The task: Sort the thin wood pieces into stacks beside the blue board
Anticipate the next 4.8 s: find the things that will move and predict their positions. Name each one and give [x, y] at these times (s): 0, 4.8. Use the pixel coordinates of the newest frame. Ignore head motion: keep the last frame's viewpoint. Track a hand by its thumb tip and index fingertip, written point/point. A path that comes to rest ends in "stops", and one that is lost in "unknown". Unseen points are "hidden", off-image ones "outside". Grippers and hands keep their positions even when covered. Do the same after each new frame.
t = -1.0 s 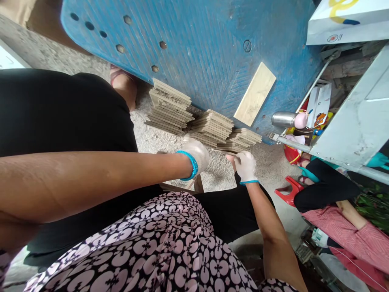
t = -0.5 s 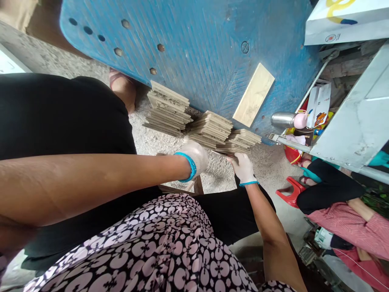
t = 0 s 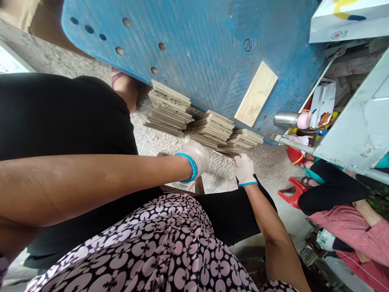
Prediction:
thin pale wood slat: [220, 153] [257, 93]
left hand: [199, 165]/[202, 164] [200, 156]/[204, 151]
right hand: [233, 161]/[235, 163] [262, 112]/[263, 115]

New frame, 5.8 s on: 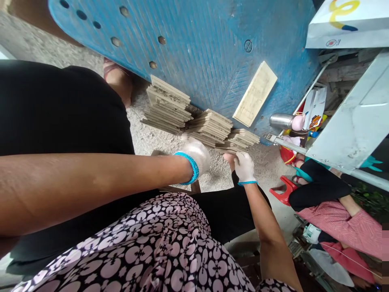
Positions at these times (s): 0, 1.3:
thin pale wood slat: [221, 149] [230, 167]
right hand: [236, 158]/[234, 157] [244, 167]/[238, 167]

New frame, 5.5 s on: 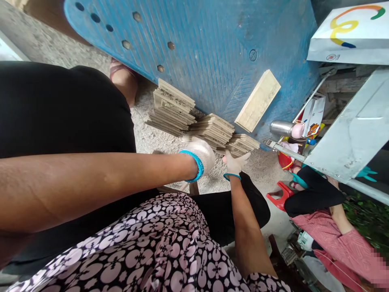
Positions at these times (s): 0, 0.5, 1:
thin pale wood slat: [221, 152] [221, 152] [245, 171]
right hand: [227, 151]/[250, 154] [230, 155]/[249, 157] [242, 180]/[272, 174]

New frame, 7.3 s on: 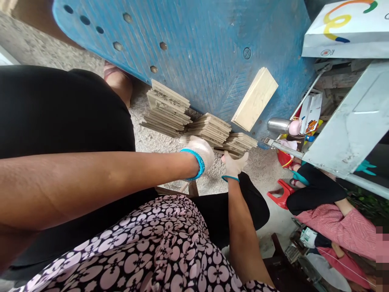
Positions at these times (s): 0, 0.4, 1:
thin pale wood slat: [219, 150] [242, 168] [257, 170]
right hand: [226, 151]/[248, 153] [239, 171]/[269, 169] [246, 178]/[291, 172]

